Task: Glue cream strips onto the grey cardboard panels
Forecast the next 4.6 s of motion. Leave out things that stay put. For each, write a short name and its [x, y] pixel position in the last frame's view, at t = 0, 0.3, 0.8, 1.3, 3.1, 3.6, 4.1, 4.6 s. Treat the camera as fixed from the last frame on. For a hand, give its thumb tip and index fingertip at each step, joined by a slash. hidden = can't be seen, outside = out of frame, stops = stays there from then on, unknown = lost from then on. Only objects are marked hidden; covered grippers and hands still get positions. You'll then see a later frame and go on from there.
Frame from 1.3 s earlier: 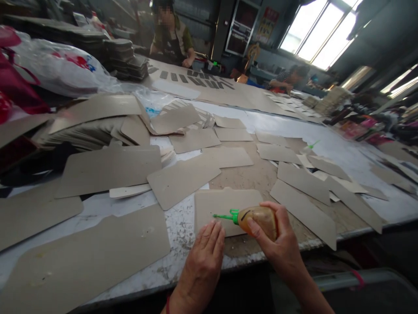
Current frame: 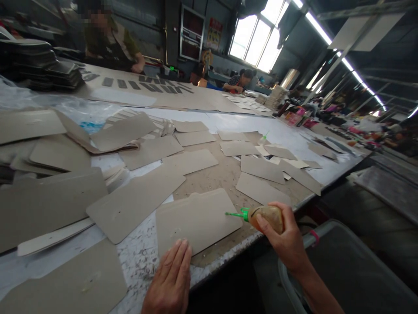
amber glue bottle with green nozzle: [265, 218] [260, 212] [261, 218] [273, 218] [259, 205] [241, 217] [245, 218] [216, 226]
right hand: [261, 217]/[270, 206] [255, 212]/[265, 201] [255, 215]/[263, 204] [267, 216]/[276, 205] [253, 203]/[263, 194] [242, 213]/[247, 204] [241, 217]/[249, 206] [215, 223]/[223, 209]

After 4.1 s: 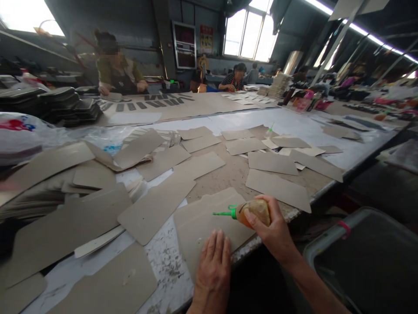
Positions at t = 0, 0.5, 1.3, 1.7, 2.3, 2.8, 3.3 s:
amber glue bottle with green nozzle: [253, 213] [225, 223] [247, 214] [255, 210] [264, 215] [313, 231] [335, 243]
grey cardboard panel with tab: [212, 228] [212, 228] [212, 228] [212, 228] [212, 228] [218, 224] [224, 220]
left hand: [226, 253]/[228, 239] [225, 253]/[228, 239] [228, 253]/[227, 238] [227, 253]/[227, 238] [225, 252]/[229, 236] [223, 248]/[226, 232] [222, 240]/[225, 232]
right hand: [248, 212]/[256, 201] [223, 220]/[230, 207] [240, 212]/[249, 203] [249, 209]/[258, 198] [261, 210]/[266, 203] [313, 223]/[311, 218] [340, 235]/[332, 229]

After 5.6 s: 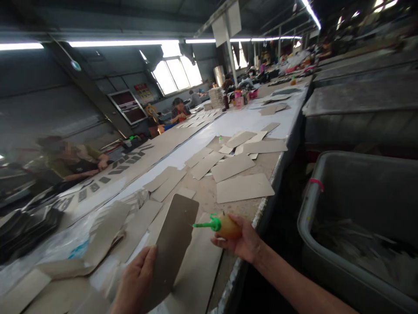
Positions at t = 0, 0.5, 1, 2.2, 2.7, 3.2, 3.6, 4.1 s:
amber glue bottle with green nozzle: [228, 228] [218, 210] [221, 217] [236, 224] [233, 220] [229, 229] [228, 235] [229, 231]
grey cardboard panel with tab: [171, 249] [180, 268] [197, 285] [189, 274] [201, 273] [198, 276] [203, 288] [198, 280]
left hand: [157, 249]/[159, 258] [157, 263]/[158, 270] [174, 273]/[178, 273] [164, 269]/[168, 263] unknown
right hand: [227, 216]/[222, 221] [221, 197]/[213, 201] [225, 203]/[217, 208] [235, 210]/[227, 220] [233, 205]/[229, 209] [229, 212]/[225, 215] [228, 217]/[221, 221] [230, 214]/[227, 218]

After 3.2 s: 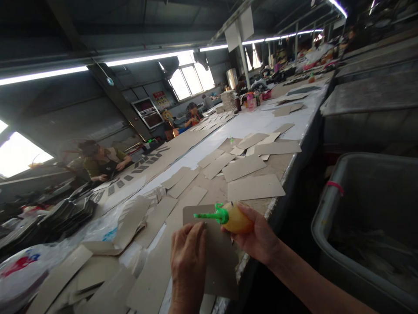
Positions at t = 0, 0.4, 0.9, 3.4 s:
amber glue bottle with green nozzle: [236, 219] [235, 223] [237, 221] [325, 215]
grey cardboard panel with tab: [209, 255] [213, 264] [209, 258] [190, 197]
left hand: [204, 234]/[203, 224] [202, 234]/[205, 230] [199, 239]/[199, 232] [186, 192]/[184, 192]
right hand: [237, 204]/[234, 207] [236, 207]/[230, 211] [238, 206]/[235, 209] [325, 207]/[320, 206]

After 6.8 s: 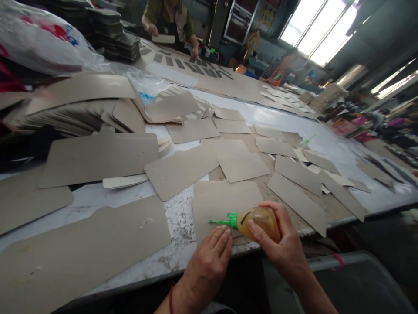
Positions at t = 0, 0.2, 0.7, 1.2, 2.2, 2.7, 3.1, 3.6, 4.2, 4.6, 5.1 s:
amber glue bottle with green nozzle: [257, 224] [259, 221] [258, 224] [252, 227] [250, 229] [298, 228] [310, 225] [301, 217] [301, 220] [317, 228] [247, 215]
right hand: [252, 223]/[260, 207] [253, 220]/[263, 205] [252, 223]/[261, 206] [247, 225]/[254, 208] [247, 229]/[252, 210] [293, 223]/[301, 212] [306, 222]/[317, 215] [295, 214]/[308, 206] [296, 216]/[307, 208] [311, 224]/[322, 216] [242, 214]/[252, 199]

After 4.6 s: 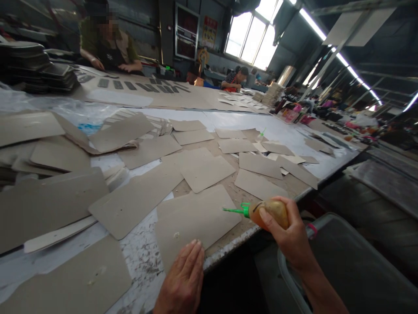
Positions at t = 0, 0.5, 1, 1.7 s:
amber glue bottle with green nozzle: [268, 215] [203, 226] [211, 219] [245, 202]
right hand: [262, 213]/[271, 202] [198, 226]/[206, 207] [206, 219]/[213, 202] [239, 200]/[248, 190]

